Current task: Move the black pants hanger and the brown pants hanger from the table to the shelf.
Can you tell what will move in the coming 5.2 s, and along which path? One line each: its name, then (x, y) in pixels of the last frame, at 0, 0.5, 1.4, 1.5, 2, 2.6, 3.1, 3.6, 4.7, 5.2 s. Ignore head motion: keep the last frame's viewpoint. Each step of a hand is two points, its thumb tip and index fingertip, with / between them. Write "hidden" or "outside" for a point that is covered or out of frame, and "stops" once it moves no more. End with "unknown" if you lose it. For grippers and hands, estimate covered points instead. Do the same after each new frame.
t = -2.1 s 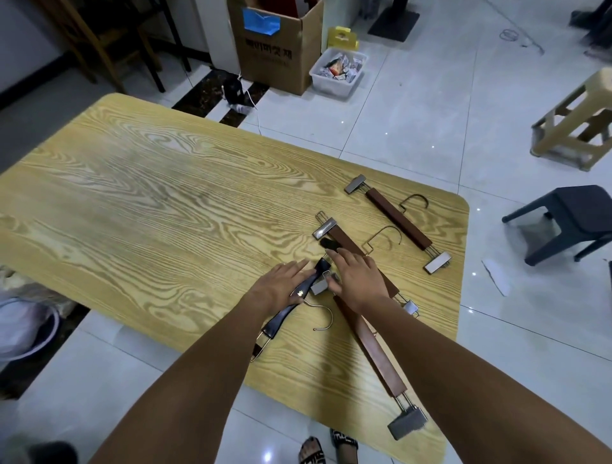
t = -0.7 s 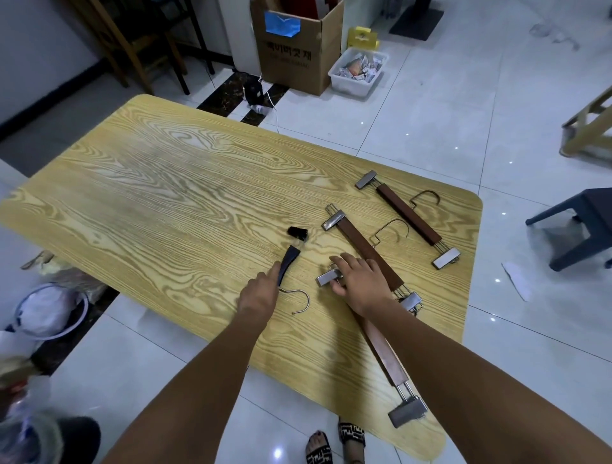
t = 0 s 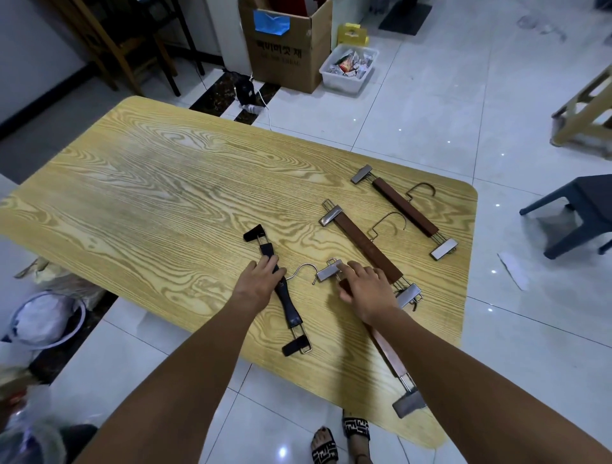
black pants hanger: (278, 285) (280, 284) (237, 299) (234, 301) (206, 300) outside hidden hidden hidden hidden
brown wooden pants hanger: (372, 330) (368, 320) (366, 320) (364, 320) (340, 273) (153, 154) outside hidden hidden hidden
left hand: (267, 282)/(284, 261) (278, 282)/(287, 265) (240, 306)/(244, 289) (238, 307)/(240, 291) (209, 307)/(209, 288) outside unknown
right hand: (338, 285)/(339, 260) (356, 338)/(375, 324) (352, 317)/(360, 307) (348, 319)/(357, 307) (317, 280)/(325, 253) (144, 178)/(107, 114) outside unknown

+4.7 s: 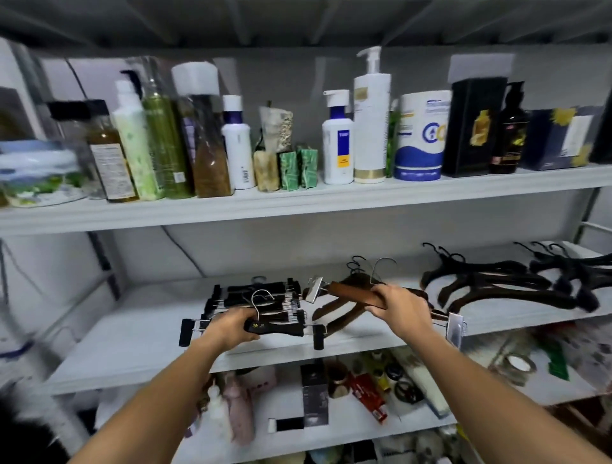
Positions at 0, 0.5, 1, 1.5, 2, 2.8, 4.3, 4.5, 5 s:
brown wooden pants hanger: (377, 300) (347, 290) (325, 277) (307, 271) (268, 267) (134, 310) (126, 318) stops
left hand: (260, 334)/(256, 321) (255, 338)/(251, 330) (255, 336)/(251, 330) (255, 336)/(250, 322) (209, 300)/(208, 291) (95, 300)/(94, 279) (101, 314)/(104, 294) (128, 301)/(133, 282) (253, 270)/(259, 251)
right hand: (364, 303)/(370, 291) (342, 297)/(346, 284) (323, 288)/(324, 277) (302, 282)/(304, 271) (266, 278)/(267, 267) (140, 319)/(144, 310) (139, 322)/(149, 309) (159, 303)/(167, 291) (281, 277)/(294, 261)

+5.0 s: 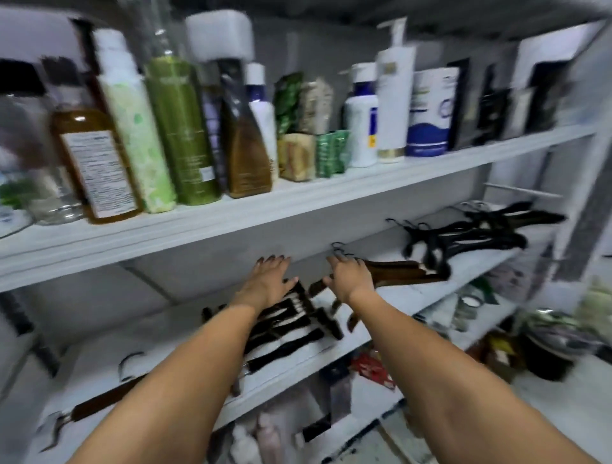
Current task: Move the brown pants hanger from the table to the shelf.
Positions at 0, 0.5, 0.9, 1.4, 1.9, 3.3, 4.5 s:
left hand: (296, 275)/(289, 252) (538, 247)/(530, 219) outside outside outside unknown
right hand: (325, 275)/(329, 255) (596, 263)/(604, 240) outside outside outside unknown

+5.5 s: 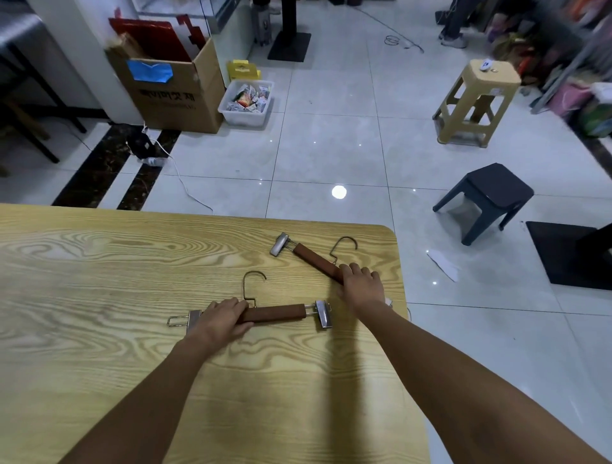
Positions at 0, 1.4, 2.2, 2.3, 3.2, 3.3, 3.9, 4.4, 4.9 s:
brown wooden pants hanger: (251, 315) (247, 327) outside outside hidden hidden hidden hidden hidden
brown wooden pants hanger: (332, 270) (349, 249) (337, 252) (303, 276) hidden hidden hidden hidden hidden
left hand: (255, 318)/(248, 303) (249, 331)/(244, 309) outside outside unknown
right hand: (343, 283)/(344, 267) (352, 259)/(365, 255) (368, 285)/(380, 262) (334, 319)/(345, 287) unknown

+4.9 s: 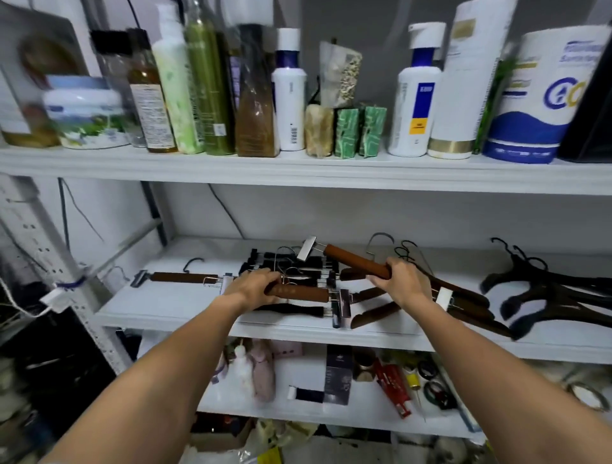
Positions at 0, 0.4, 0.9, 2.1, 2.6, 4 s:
brown wooden pants hanger: (281, 291) (188, 279) (146, 279) (145, 280) (129, 267) (129, 267)
brown wooden pants hanger: (370, 267) (301, 264) (258, 258) (226, 271) (200, 279) (175, 292)
left hand: (279, 296)/(279, 281) (208, 287)/(209, 275) (168, 291)/(172, 276) (170, 295)/(176, 287) (136, 260)/(141, 259) (162, 286)/(166, 269)
right hand: (367, 275)/(381, 274) (296, 271)/(311, 266) (254, 263)/(267, 259) (219, 276)/(233, 272) (194, 284)/(210, 274) (174, 294)/(198, 272)

